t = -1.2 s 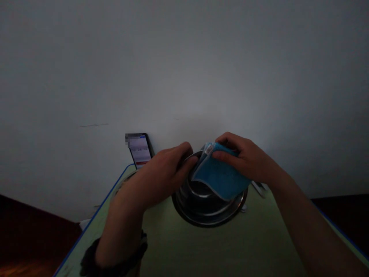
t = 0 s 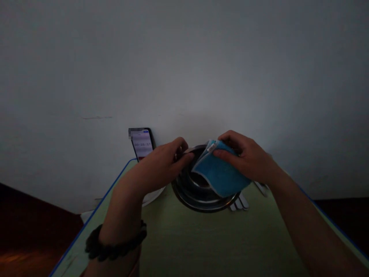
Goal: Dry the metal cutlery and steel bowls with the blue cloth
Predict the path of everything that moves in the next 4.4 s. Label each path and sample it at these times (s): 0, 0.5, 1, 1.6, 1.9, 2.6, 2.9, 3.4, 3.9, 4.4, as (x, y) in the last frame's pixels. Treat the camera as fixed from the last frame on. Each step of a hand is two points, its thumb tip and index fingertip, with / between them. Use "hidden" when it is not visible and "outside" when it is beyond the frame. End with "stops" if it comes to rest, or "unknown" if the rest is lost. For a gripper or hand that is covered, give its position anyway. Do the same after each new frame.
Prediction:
small steel bowl: (206, 178) (203, 163) (209, 178) (197, 140) (204, 159) (208, 187) (207, 196) (199, 185) (207, 181) (207, 203)
blue cloth: (221, 168) (224, 158) (225, 167) (217, 150) (224, 160) (221, 178) (223, 185) (220, 176) (225, 174) (222, 183)
left hand: (193, 155)/(189, 157) (185, 137)/(178, 151) (198, 152)/(193, 153) (168, 123)/(165, 140) (187, 153)/(180, 157) (205, 161)/(201, 165) (206, 157)/(206, 161) (197, 151)/(195, 155) (194, 154)/(193, 158) (209, 158)/(199, 171)
right hand: (215, 151)/(216, 147) (225, 139)/(227, 139) (216, 152)/(222, 145) (228, 132)/(227, 136) (227, 142)/(228, 140) (212, 163)/(212, 158) (210, 159)/(207, 156) (211, 154)/(212, 151) (216, 152)/(218, 150) (211, 162)/(212, 159)

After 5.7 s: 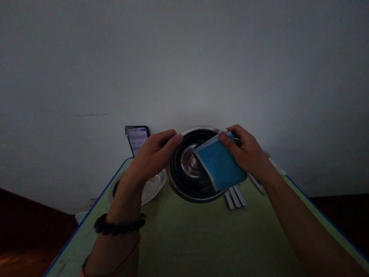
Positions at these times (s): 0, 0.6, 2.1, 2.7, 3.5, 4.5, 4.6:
small steel bowl: (200, 164) (197, 173) (201, 145) (201, 180) (205, 152) (211, 156) (202, 144)
blue cloth: (220, 162) (221, 167) (220, 151) (223, 171) (220, 149) (221, 150) (211, 141)
left hand: (185, 137)/(178, 151) (188, 140)/(179, 154) (178, 124)/(171, 142) (197, 152)/(184, 158) (186, 130)/(180, 146) (194, 136)/(203, 136) (190, 129)/(194, 127)
right hand: (221, 137)/(222, 138) (214, 143)/(217, 141) (227, 125)/(228, 129) (213, 149)/(214, 147) (229, 125)/(228, 129) (225, 133)/(232, 124) (214, 145)/(223, 123)

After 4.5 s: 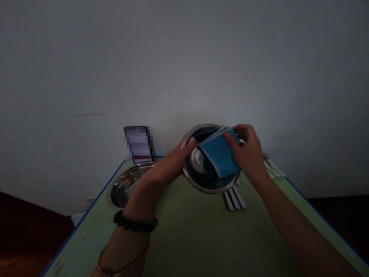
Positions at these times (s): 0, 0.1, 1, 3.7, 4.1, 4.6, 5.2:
small steel bowl: (210, 158) (202, 147) (206, 152) hidden (210, 132) (203, 164) (200, 149)
blue cloth: (221, 152) (211, 143) (205, 143) (201, 135) (214, 137) (209, 151) (207, 151)
left hand: (195, 139)/(203, 139) (191, 131)/(195, 130) (186, 130)/(202, 141) unknown
right hand: (225, 136)/(231, 127) (214, 148)/(222, 126) (205, 154)/(187, 159) (212, 146)/(219, 135) (215, 143)/(212, 145) (214, 146)/(218, 149) (211, 152)/(210, 147)

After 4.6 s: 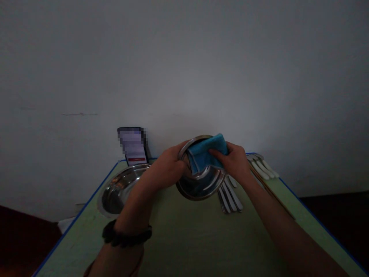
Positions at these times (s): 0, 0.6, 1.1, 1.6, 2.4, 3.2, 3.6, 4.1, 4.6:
small steel bowl: (201, 167) (198, 151) (200, 151) (201, 168) (190, 152) (195, 143) (195, 164) (192, 151) (198, 167)
blue cloth: (207, 154) (205, 154) (211, 148) (209, 156) (204, 149) (210, 145) (207, 153) (207, 150) (210, 154)
left hand: (189, 161)/(203, 145) (185, 155)/(194, 125) (192, 147)/(189, 126) (188, 162)/(201, 135) (181, 136)/(181, 116) (173, 128)/(176, 111) (181, 129)/(195, 139) (162, 133)/(177, 115) (182, 140)/(192, 133)
right hand: (212, 148)/(216, 151) (209, 155)/(208, 149) (216, 146)/(214, 148) (216, 152)/(212, 150) (213, 145)/(208, 143) (215, 144)/(211, 137) (212, 147)/(209, 146) (212, 148)/(210, 143) (212, 148)/(210, 147)

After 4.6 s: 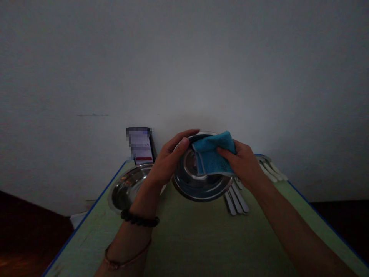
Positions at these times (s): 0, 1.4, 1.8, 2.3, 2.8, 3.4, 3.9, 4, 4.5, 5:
small steel bowl: (203, 166) (199, 159) (202, 172) (197, 164) (198, 153) (200, 154) (204, 172) (203, 167) (196, 171) (197, 176)
blue cloth: (215, 154) (213, 154) (211, 160) (211, 156) (213, 152) (216, 151) (214, 159) (213, 155) (209, 162) (207, 163)
left hand: (188, 138)/(197, 133) (186, 131)/(193, 126) (195, 137)/(204, 139) (188, 134)/(196, 131) (182, 131)/(190, 123) (190, 136)/(192, 125) (201, 146)/(206, 141) (196, 140)/(202, 135) (192, 142)/(197, 136) (197, 141)/(208, 143)
right hand: (217, 148)/(215, 147) (217, 149)/(213, 147) (216, 152)/(214, 154) (215, 150)/(211, 148) (218, 145)/(214, 141) (220, 143)/(216, 140) (217, 151)/(217, 156) (217, 147)/(217, 151) (214, 155)/(210, 156) (211, 155)/(211, 157)

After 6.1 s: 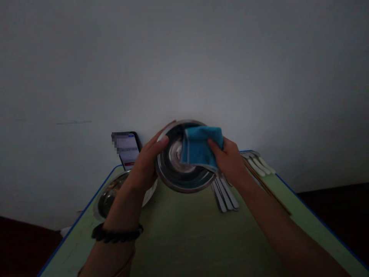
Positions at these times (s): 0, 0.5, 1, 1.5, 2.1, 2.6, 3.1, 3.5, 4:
small steel bowl: (186, 156) (181, 153) (185, 166) (186, 157) (172, 137) (177, 148) (177, 147) (177, 147) (180, 142)
blue cloth: (202, 147) (197, 155) (200, 155) (199, 146) (184, 153) (183, 152) (173, 169) (187, 154) (192, 141)
left hand: (167, 138)/(178, 130) (163, 135)/(174, 134) (174, 155)/(179, 152) (171, 142)/(177, 142) (152, 129)/(164, 127) (165, 133)/(173, 126) unknown
right hand: (209, 139)/(207, 145) (203, 149)/(203, 148) (203, 146)/(206, 151) (206, 140)/(210, 122) (182, 167)/(176, 150) (186, 167)/(181, 154) (172, 179)/(165, 162) (186, 164)/(183, 157) (199, 149)/(208, 142)

